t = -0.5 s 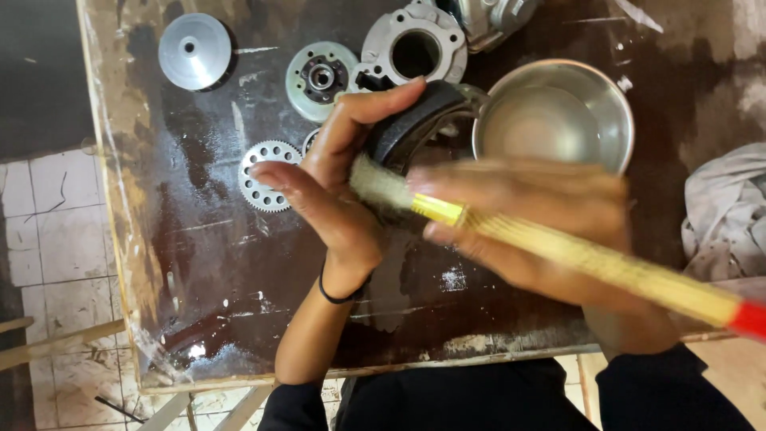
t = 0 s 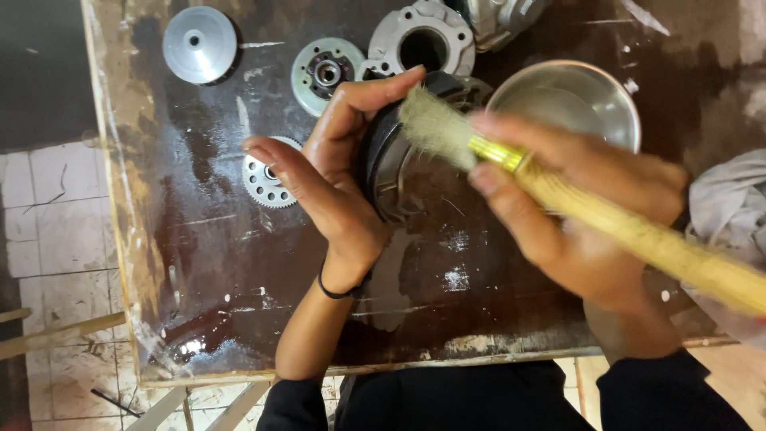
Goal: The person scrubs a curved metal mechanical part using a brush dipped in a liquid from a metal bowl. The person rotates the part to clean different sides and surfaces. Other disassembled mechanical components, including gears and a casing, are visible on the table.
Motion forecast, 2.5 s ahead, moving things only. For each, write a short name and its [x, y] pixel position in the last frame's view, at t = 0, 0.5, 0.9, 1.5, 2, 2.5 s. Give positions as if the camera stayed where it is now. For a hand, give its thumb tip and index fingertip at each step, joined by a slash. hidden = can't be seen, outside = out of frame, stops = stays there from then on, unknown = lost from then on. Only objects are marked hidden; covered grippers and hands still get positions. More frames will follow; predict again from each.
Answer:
wooden-handled brush: [595, 213] [584, 213] [590, 212] [579, 208] [599, 185] [581, 213]
left hand: [237, 155]/[403, 105] [253, 153]/[414, 107] [247, 151]/[414, 108] [245, 157]/[418, 113] stops
right hand: [485, 155]/[495, 114] [467, 178]/[469, 139] [479, 176]/[477, 133] [463, 193]/[461, 150] [492, 159]/[493, 115] [465, 192]/[463, 147]

